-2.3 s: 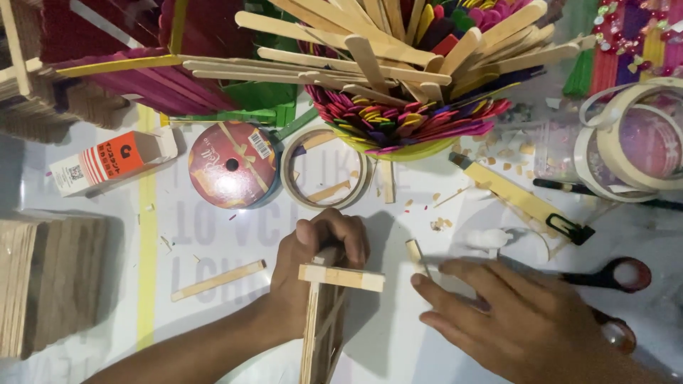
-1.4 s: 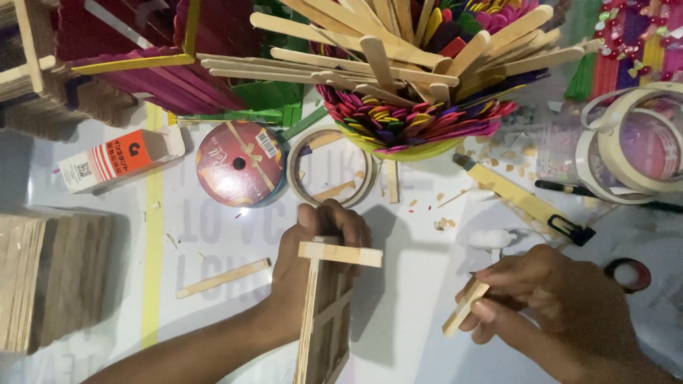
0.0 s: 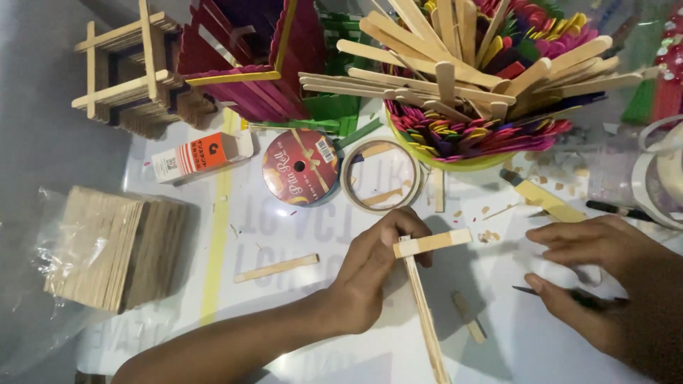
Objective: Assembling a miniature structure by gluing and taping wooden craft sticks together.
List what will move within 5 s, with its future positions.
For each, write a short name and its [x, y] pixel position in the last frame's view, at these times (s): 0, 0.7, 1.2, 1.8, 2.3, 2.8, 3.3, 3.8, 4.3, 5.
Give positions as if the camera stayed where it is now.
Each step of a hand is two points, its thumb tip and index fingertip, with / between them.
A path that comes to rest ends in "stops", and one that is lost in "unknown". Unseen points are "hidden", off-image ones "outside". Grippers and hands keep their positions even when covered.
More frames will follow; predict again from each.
wooden craft stick panel with crosspiece: [424, 304] [474, 312] [441, 325] [483, 298] [489, 305] [483, 321] [480, 327] [481, 329] stops
white glue bottle: [557, 274] [596, 320] [587, 332] [637, 302] [618, 335] [611, 333] [590, 348] [576, 334] [583, 331] [588, 339]
left hand: [386, 230]/[423, 254] [449, 300]/[444, 261] [426, 362]/[436, 282] [444, 310]/[451, 288] [457, 308]/[466, 308] [464, 324]/[458, 303] [468, 333]/[453, 304] stops
right hand: [532, 284]/[541, 254] [593, 337]/[565, 291] [588, 342]/[550, 302] [639, 317]/[595, 304] [607, 337]/[567, 292] [606, 358]/[568, 300] [587, 371]/[550, 323] [591, 358]/[567, 336] [585, 353]/[569, 346] [602, 380]/[576, 362]

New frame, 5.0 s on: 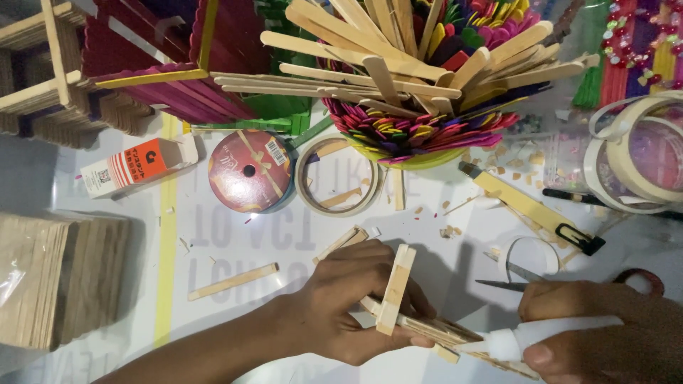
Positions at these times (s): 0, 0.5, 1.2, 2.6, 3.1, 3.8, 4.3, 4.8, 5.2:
wooden craft stick panel with crosspiece: [443, 335] [443, 335] [441, 327] [443, 328] [443, 330] [447, 313] [439, 324] [402, 329] [390, 331]
white glue bottle: [546, 335] [546, 330] [556, 339] [556, 370] [565, 351] [590, 303] [572, 319] [533, 339] [552, 301]
left hand: [429, 342]/[415, 310] [430, 341]/[414, 310] [418, 329]/[412, 303] [398, 314]/[410, 308] [401, 316]/[413, 311] [401, 321]/[409, 297] [414, 324]/[405, 282] [398, 316]/[403, 288] [383, 317]/[381, 279]
right hand: [562, 373]/[536, 358] [555, 368]/[532, 342] [574, 379]/[542, 365] [656, 279]/[654, 298] unknown

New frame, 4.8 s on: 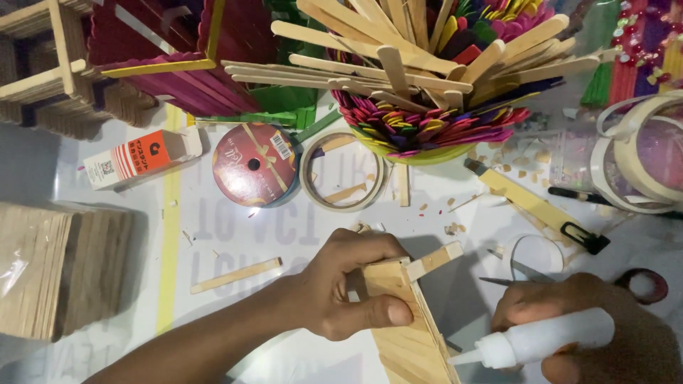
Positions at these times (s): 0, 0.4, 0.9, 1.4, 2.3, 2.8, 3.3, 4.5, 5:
wooden craft stick panel with crosspiece: [411, 325] [400, 327] [389, 329] [389, 330] [402, 329] [410, 326] [407, 331] [407, 324] [409, 325]
white glue bottle: [544, 337] [561, 300] [515, 231] [514, 227] [514, 227] [514, 227] [514, 227] [533, 229] [522, 235]
left hand: [407, 312]/[411, 284] [393, 313]/[389, 275] [375, 306]/[367, 270] [375, 305]/[367, 269] [353, 284]/[364, 278] [356, 279]/[365, 266] [354, 282]/[361, 274] [358, 279]/[366, 271] [357, 282]/[366, 271]
right hand: [544, 359]/[509, 319] [538, 311]/[556, 284] [501, 255]/[506, 223] [497, 261]/[502, 216] [595, 240]/[572, 234] [563, 214]/[540, 185] [528, 214]/[521, 197] [546, 252]/[531, 232] [533, 251]/[525, 227]

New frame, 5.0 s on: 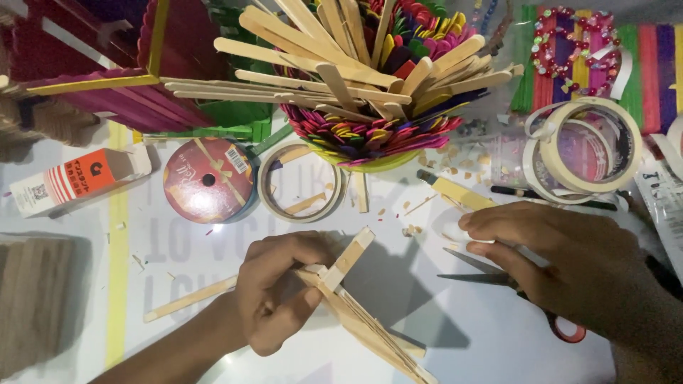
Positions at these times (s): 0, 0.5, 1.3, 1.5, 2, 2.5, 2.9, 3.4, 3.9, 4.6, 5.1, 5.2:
wooden craft stick panel with crosspiece: [366, 329] [366, 320] [387, 327] [409, 333] [412, 323] [408, 319] [394, 306] [409, 304] [406, 292] [409, 318] [412, 307] [411, 306]
left hand: [313, 291]/[323, 280] [307, 295]/[322, 287] [332, 314]/[346, 300] [348, 331]/[350, 315] [355, 334]/[369, 308] [360, 325]/[383, 299] [353, 308]/[377, 294] [362, 308]/[376, 291] [375, 304]/[373, 281] [364, 327]/[376, 309] [372, 317]/[375, 305] [367, 317]/[377, 302]
right hand: [478, 247]/[470, 225] [467, 251]/[462, 225] [527, 266]/[513, 189] [525, 203]/[518, 172] [474, 166]/[459, 156] [523, 241]/[488, 182] [438, 337]/[406, 314] [494, 332]/[469, 278] [566, 247]/[559, 245] [546, 183]/[547, 166] [528, 251]/[519, 220] [526, 237]/[517, 203]

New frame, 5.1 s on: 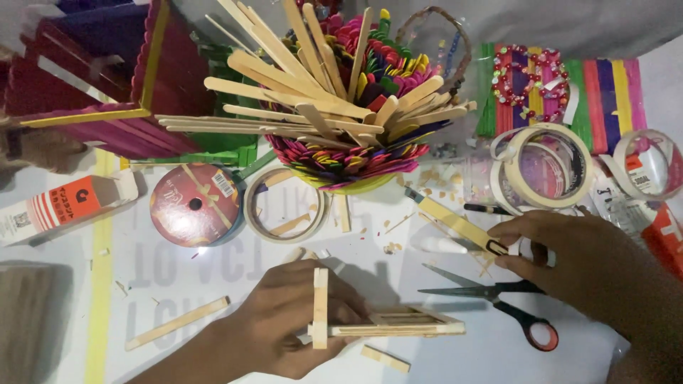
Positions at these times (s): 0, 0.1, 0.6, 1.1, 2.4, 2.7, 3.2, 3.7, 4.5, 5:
wooden craft stick panel with crosspiece: [393, 322] [392, 321] [387, 313] [386, 313] [382, 314] [382, 313] [392, 332] [390, 334] [401, 340] [391, 332]
tiny wood chip: hidden hidden hidden hidden hidden hidden [424, 318] [408, 344] [449, 326] hidden
left hand: [356, 334]/[358, 322] [351, 334]/[360, 320] [347, 321]/[355, 309] [344, 323]/[352, 312] [351, 325]/[349, 307] [353, 326]/[352, 309] [357, 332]/[369, 317] [364, 333]/[370, 317] [370, 352]/[350, 317] [357, 346]/[339, 321]
right hand: [503, 265]/[494, 236] [500, 252]/[490, 220] [459, 183]/[460, 185] [464, 189]/[462, 195] [452, 309]/[407, 308] [436, 308]/[390, 306] [432, 318]/[427, 315] [415, 333]/[404, 332] [456, 317]/[445, 311] [499, 329]/[496, 328]

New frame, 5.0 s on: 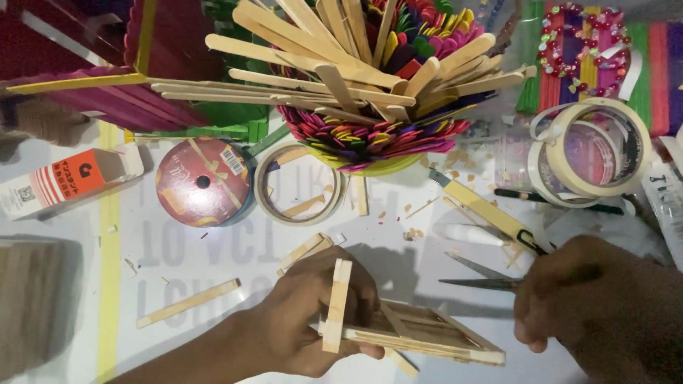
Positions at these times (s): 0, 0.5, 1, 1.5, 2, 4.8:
wooden craft stick panel with crosspiece: [416, 333] [408, 340] [422, 336] [348, 352] [326, 343] [352, 328]
cream masking tape roll: [598, 146] [598, 146] [598, 146] [598, 146] [605, 146] [646, 183]
left hand: [378, 346]/[358, 317] [317, 361]/[349, 333] [371, 354]/[371, 333] [331, 307]/[346, 331] [346, 259]/[333, 284] [359, 261]/[366, 229]
right hand: [536, 331]/[531, 330] [535, 249]/[520, 248] [568, 227]/[553, 204] [568, 222]/[555, 195] [574, 174]/[591, 135] outside/[681, 121]

